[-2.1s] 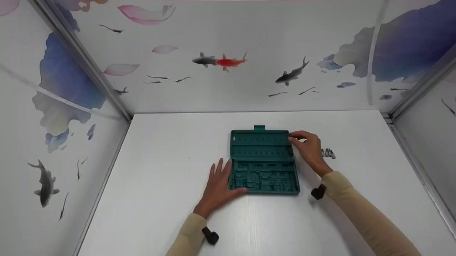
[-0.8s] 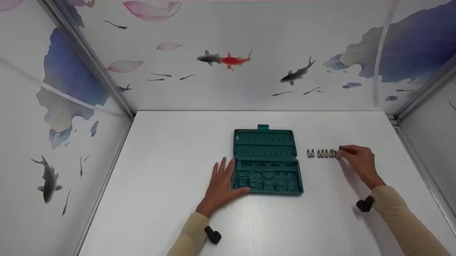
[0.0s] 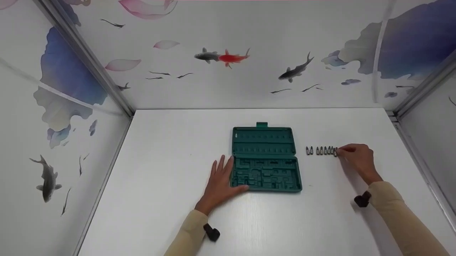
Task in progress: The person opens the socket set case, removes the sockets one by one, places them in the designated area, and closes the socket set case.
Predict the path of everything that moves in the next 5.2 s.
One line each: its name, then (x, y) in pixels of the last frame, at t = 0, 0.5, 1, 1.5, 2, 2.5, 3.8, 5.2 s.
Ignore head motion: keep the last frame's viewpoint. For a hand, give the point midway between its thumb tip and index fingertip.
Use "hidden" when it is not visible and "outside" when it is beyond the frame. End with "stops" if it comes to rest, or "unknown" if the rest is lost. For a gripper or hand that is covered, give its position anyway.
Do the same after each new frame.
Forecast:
small metal bit socket: (237, 135) (237, 135) (237, 135) (237, 135) (237, 135) (237, 135) (236, 136) (257, 127)
right hand: (340, 151) (324, 142) (300, 142) (279, 141) (265, 139) (252, 138) (239, 135) (260, 129)

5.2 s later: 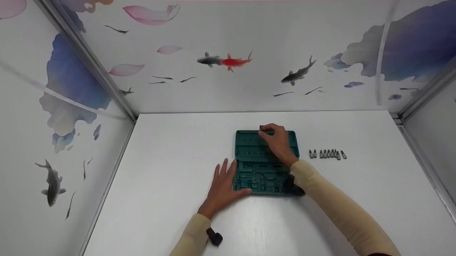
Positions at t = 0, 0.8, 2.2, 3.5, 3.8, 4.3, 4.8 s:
small metal bit socket: (260, 130) (294, 146) (350, 152) hidden hidden (342, 154) (342, 154)
right hand: (263, 132) (297, 147) (351, 153) (326, 146) (311, 144) (298, 140) (297, 136)

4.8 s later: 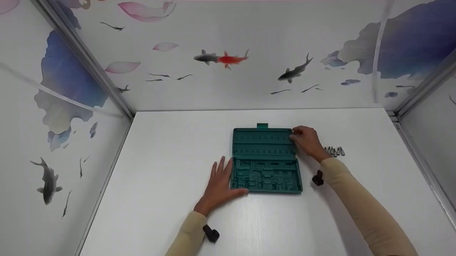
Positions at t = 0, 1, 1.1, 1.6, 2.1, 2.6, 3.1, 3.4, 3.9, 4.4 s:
green socket set case: (266, 160) (266, 160) (266, 159) (265, 158) (266, 160) (266, 167) (266, 172) stops
right hand: (294, 133) (293, 130) (294, 129) (298, 125) (302, 130) (307, 145) (307, 164) (306, 174) (303, 181) (302, 182)

